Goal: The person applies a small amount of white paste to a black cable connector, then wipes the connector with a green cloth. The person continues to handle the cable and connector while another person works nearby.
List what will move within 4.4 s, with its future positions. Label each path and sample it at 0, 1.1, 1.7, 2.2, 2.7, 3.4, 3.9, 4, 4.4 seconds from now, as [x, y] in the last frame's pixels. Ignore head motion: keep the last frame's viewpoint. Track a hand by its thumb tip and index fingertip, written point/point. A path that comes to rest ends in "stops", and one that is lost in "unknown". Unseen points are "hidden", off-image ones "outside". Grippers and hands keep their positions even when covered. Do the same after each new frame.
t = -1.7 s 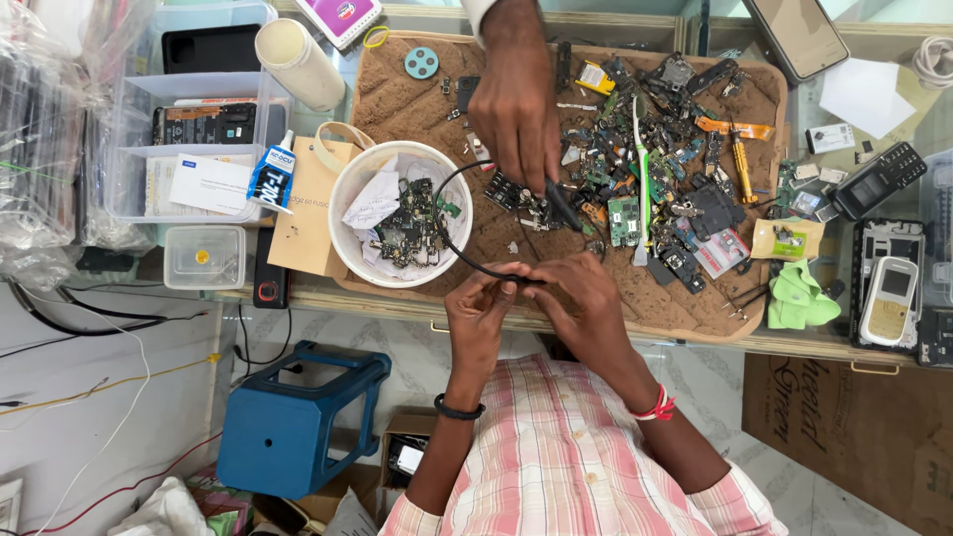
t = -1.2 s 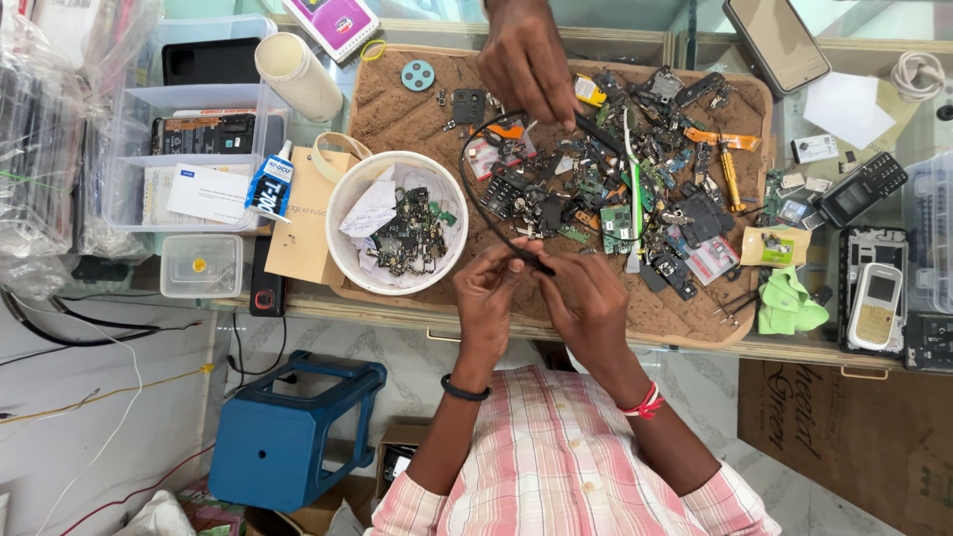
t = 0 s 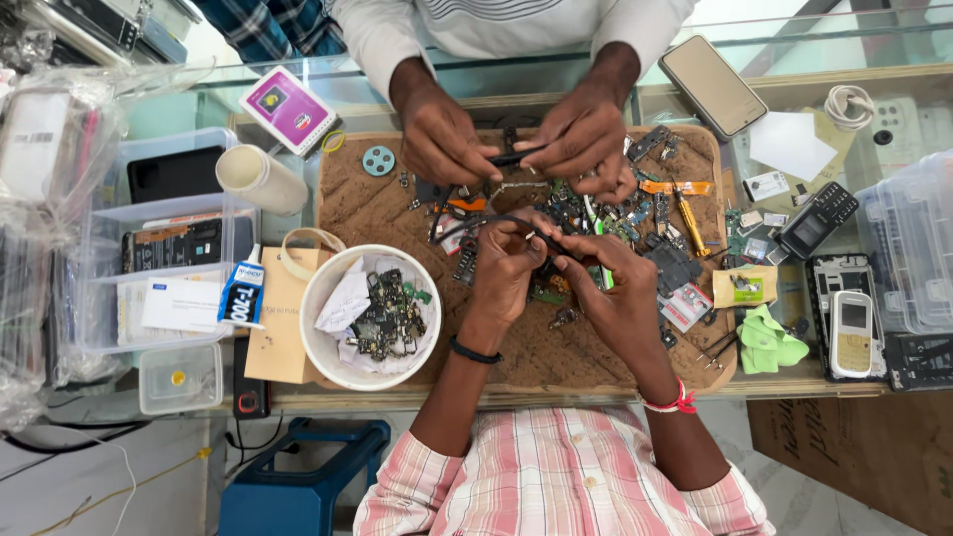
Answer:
black neckband cable: [494, 220] [507, 174] [516, 185] [494, 200] [484, 209] [497, 230] [505, 231] stops
small silvery-white blade tool: hidden hidden hidden hidden hidden [627, 279] [575, 256] stops
left hand: [551, 239]/[545, 238] [531, 226]/[543, 220] [530, 225]/[539, 221] [510, 227]/[514, 217] [509, 236]/[513, 225] [539, 260]/[547, 254] [544, 260]/[555, 254] stops
right hand: [560, 261]/[565, 239] [554, 252]/[558, 232] [580, 268]/[594, 245] [698, 317]/[704, 303] [621, 313]/[634, 305] [627, 290]/[632, 275] [579, 268]/[581, 244] [577, 267]/[579, 244] [578, 259]/[579, 241]

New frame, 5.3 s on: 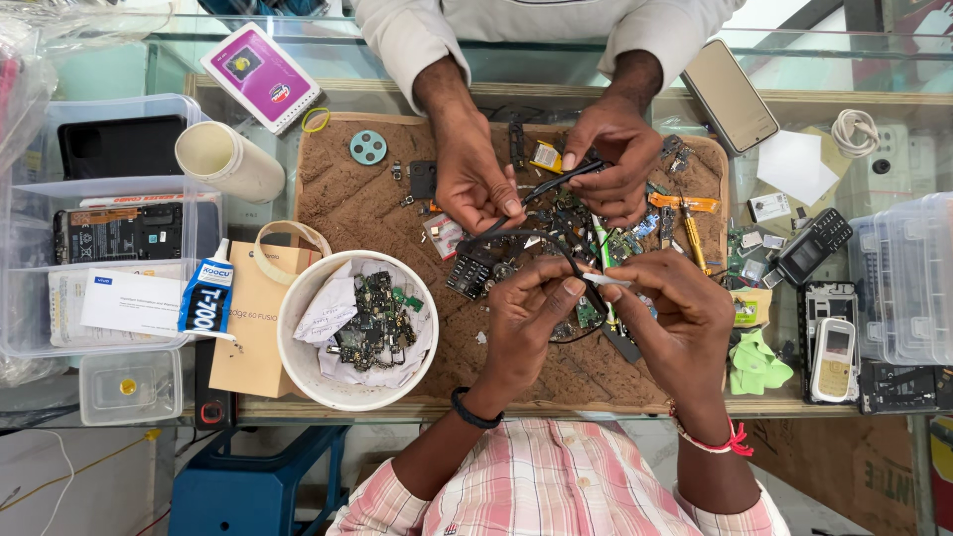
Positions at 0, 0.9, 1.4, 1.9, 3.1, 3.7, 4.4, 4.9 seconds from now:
small silvery-white blade tool: [602, 280] [604, 282] [604, 283] [606, 284] [603, 287] [605, 290] [612, 296] [612, 298]
right hand: [609, 292]/[612, 270] [613, 291]/[617, 271] [610, 293]/[617, 272] [612, 292]/[619, 272] [613, 297]/[618, 277] [618, 301]/[623, 282] [621, 306]/[626, 286] [621, 308]/[626, 287]

